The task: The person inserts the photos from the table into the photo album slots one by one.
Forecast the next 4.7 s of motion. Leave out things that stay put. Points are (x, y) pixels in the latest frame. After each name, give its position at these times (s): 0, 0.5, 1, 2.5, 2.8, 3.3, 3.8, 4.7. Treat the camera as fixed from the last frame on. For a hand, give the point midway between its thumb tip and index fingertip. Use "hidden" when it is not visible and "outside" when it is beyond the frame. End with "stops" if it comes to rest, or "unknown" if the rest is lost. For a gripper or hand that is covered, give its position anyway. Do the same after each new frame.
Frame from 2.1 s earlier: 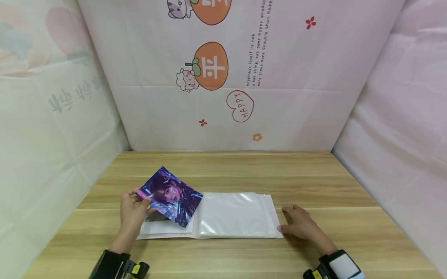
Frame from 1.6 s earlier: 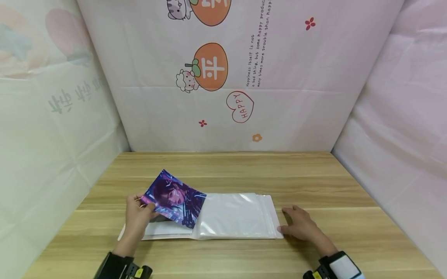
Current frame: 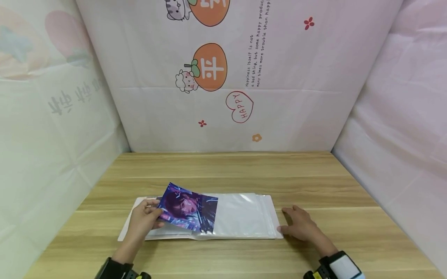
purple portrait photo: (187, 208) (193, 211) (197, 211) (218, 213) (221, 213) (226, 212) (231, 212) (232, 212)
left hand: (165, 207) (170, 209) (174, 211) (194, 215) (197, 216) (203, 217) (208, 219) (205, 214)

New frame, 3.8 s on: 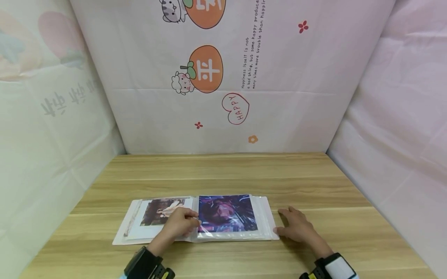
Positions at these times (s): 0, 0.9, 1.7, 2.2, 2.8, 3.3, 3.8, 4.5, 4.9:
pale pink photo album: (195, 219) (195, 219) (195, 219) (195, 219) (195, 220) (195, 219) (195, 217) (196, 212) (201, 210)
left hand: (204, 220) (201, 216) (154, 212) (142, 216) (140, 224) (140, 224) (127, 209) (135, 191) (160, 192)

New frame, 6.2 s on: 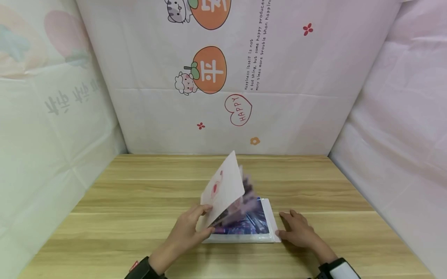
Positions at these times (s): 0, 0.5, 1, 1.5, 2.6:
pale pink photo album: (235, 207) (239, 208) (241, 215) stops
left hand: (217, 218) (215, 227) (218, 239) (221, 243) (220, 244)

